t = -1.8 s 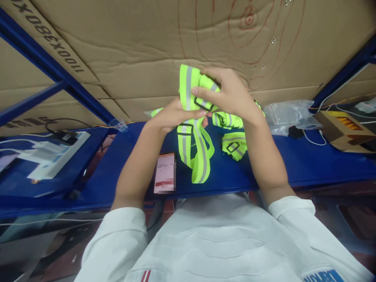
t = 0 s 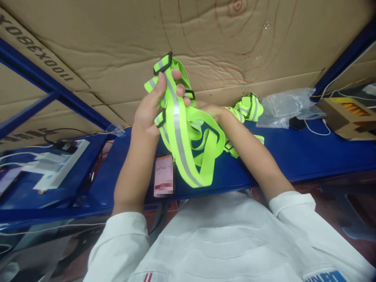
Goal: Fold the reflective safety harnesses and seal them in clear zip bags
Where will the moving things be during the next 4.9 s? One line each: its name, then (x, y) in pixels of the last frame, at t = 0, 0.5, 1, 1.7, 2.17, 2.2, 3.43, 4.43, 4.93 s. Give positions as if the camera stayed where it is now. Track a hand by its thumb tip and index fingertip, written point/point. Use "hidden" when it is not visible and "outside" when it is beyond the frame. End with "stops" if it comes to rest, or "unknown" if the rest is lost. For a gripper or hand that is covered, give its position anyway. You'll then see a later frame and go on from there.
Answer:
neon yellow reflective safety harness: (182, 121) (178, 124) (202, 113) (181, 115) (182, 122) (183, 122) (187, 123) (187, 132) (187, 123)
left hand: (165, 67)/(177, 75) (142, 74)/(177, 91) (173, 128)/(200, 114) (180, 85)/(182, 86) (181, 81)/(181, 84) (181, 81)/(181, 85) (177, 73)/(177, 75) (196, 107)/(191, 92) (198, 110)/(196, 104)
right hand: (179, 115)/(182, 114) (176, 108)/(181, 111) (215, 40)/(198, 37) (186, 77)/(175, 65) (180, 80)/(187, 89) (179, 82)/(188, 90) unknown

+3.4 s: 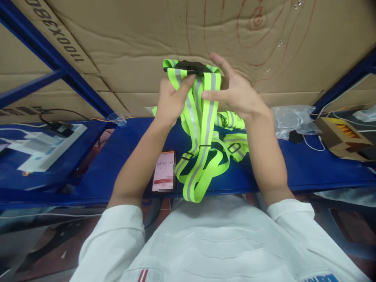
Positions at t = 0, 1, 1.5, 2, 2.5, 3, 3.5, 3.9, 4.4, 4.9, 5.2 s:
neon yellow reflective safety harness: (199, 121) (199, 130) (199, 122) (197, 134) (199, 124) (199, 127) (196, 131) (198, 111) (201, 110) (198, 113) (197, 117)
left hand: (200, 73)/(197, 75) (212, 107)/(208, 93) (215, 110)/(210, 105) (212, 117)/(206, 106) (216, 119)/(211, 114) (220, 123)/(213, 116) (213, 122)/(209, 108) (215, 112)/(213, 109) (218, 122)/(215, 112) (217, 118)/(212, 109) (214, 122)/(209, 110)

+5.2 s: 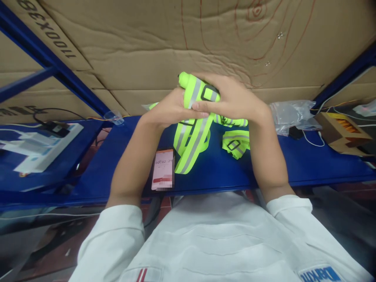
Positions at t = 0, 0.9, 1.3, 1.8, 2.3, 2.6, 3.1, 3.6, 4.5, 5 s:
neon yellow reflective safety harness: (194, 114) (208, 94) (204, 98) (203, 94) (189, 99) (192, 95) (204, 87) (209, 83) (209, 78) (227, 55)
left hand: (212, 119)/(207, 107) (222, 106)/(219, 94) (219, 121)/(224, 108) (217, 120)/(218, 109) (208, 117)/(206, 108) (212, 118)/(210, 101) (214, 115)/(214, 95) (217, 120)/(217, 107) (208, 96)/(212, 94) (213, 110)/(210, 93)
right hand: (193, 108)/(184, 83) (204, 74)/(205, 50) (203, 54)/(218, 67) (205, 45)/(211, 63) (185, 102)/(180, 74) (186, 98)/(176, 69) (196, 65)/(212, 75) (199, 53)/(218, 74) (209, 46)/(212, 59) (239, 23)/(244, 40)

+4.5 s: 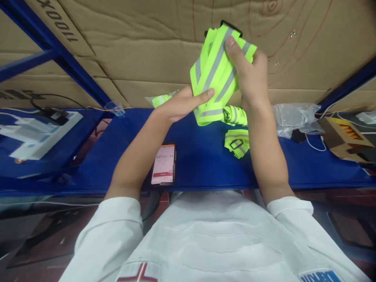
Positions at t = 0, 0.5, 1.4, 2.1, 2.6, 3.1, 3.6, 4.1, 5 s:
neon yellow reflective safety harness: (219, 72) (239, 49) (239, 49) (237, 50) (227, 50) (224, 55) (220, 61) (211, 60) (218, 71)
left hand: (216, 91)/(219, 90) (220, 107)/(217, 88) (217, 89)/(219, 72) (221, 85)/(211, 75) (211, 71)/(193, 72) unknown
right hand: (222, 37)/(224, 52) (257, 14)/(260, 33) (260, 14)/(251, 21) (255, 22)/(250, 21) (248, 22)/(242, 37) (241, 26)/(241, 45) (233, 30)/(235, 49) (220, 37)/(225, 57) (222, 52)/(218, 36)

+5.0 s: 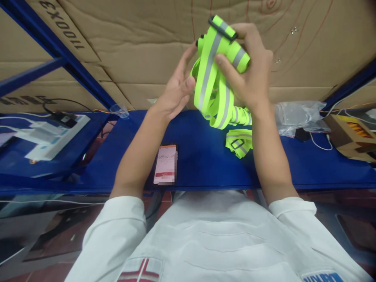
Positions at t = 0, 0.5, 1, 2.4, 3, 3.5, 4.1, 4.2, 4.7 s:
neon yellow reflective safety harness: (216, 72) (206, 77) (207, 69) (201, 63) (196, 65) (192, 65) (211, 87) (218, 97) (224, 108)
clear plastic zip bag: hidden hidden hidden hidden hidden hidden (269, 89) (246, 90) (236, 90)
left hand: (199, 82)/(202, 42) (221, 99)/(218, 80) (219, 115)/(213, 105) unknown
right hand: (219, 54)/(215, 37) (203, 65)/(202, 54) (211, 39)/(205, 61) (197, 64)/(196, 55) (201, 60)/(196, 58) (275, 72)/(271, 80) (253, 96)/(251, 97) (235, 96)/(235, 99) (228, 106)/(227, 109)

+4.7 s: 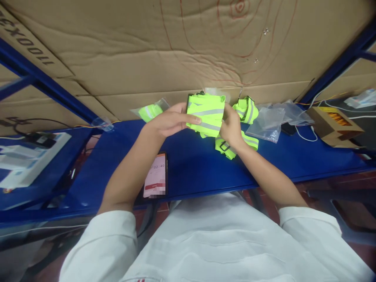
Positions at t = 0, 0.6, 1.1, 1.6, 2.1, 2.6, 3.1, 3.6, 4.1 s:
neon yellow reflective safety harness: (206, 114) (202, 110) (194, 99) (197, 115) (204, 121) (203, 122) (202, 122) (202, 126) (202, 105)
clear plastic zip bag: (216, 94) (215, 100) (209, 90) (206, 96) (204, 97) (203, 96) (208, 94) (215, 96) (205, 69)
left hand: (203, 123)/(206, 113) (205, 118)/(205, 106) (194, 109)/(196, 94) (198, 127)/(201, 103) (197, 133)/(206, 108) (197, 133)/(206, 108) (195, 130)/(205, 109) (197, 133)/(205, 113) (204, 117)/(193, 92)
right hand: (210, 111)/(212, 113) (218, 107)/(218, 107) (211, 111)/(213, 109) (213, 111)/(212, 105) (214, 111)/(212, 112) (211, 114)/(209, 114) (210, 116)/(210, 115) (207, 121)/(204, 123) (220, 111)/(219, 103)

